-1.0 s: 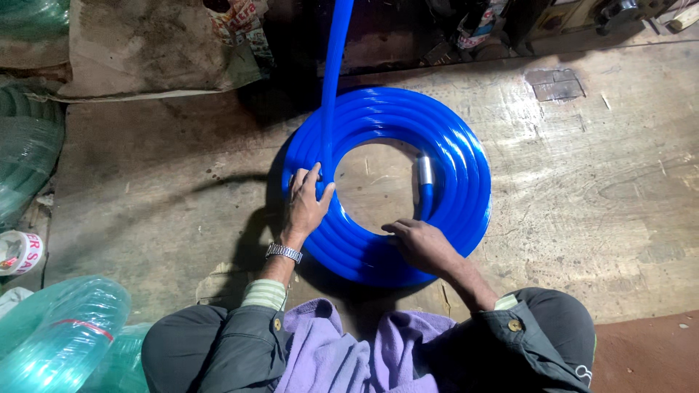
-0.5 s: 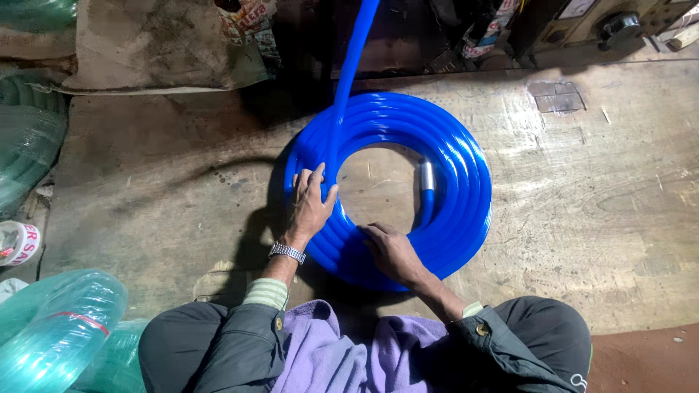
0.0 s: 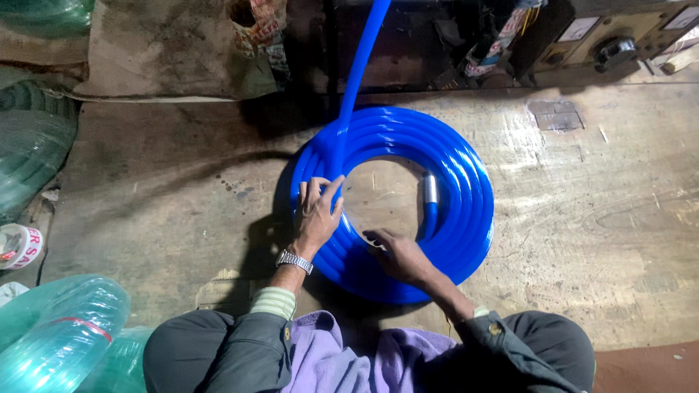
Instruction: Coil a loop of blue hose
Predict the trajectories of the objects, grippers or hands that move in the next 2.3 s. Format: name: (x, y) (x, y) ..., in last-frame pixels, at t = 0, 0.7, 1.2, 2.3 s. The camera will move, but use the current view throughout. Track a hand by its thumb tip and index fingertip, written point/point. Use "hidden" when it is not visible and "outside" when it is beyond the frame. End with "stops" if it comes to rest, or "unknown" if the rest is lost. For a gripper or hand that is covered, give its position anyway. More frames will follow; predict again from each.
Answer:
left hand: (339, 200)/(341, 178) (341, 199)/(343, 185) (338, 199)/(342, 189) (329, 191)/(336, 178)
right hand: (367, 248)/(363, 236) outside (464, 74)/(480, 62) (473, 152)/(492, 143)

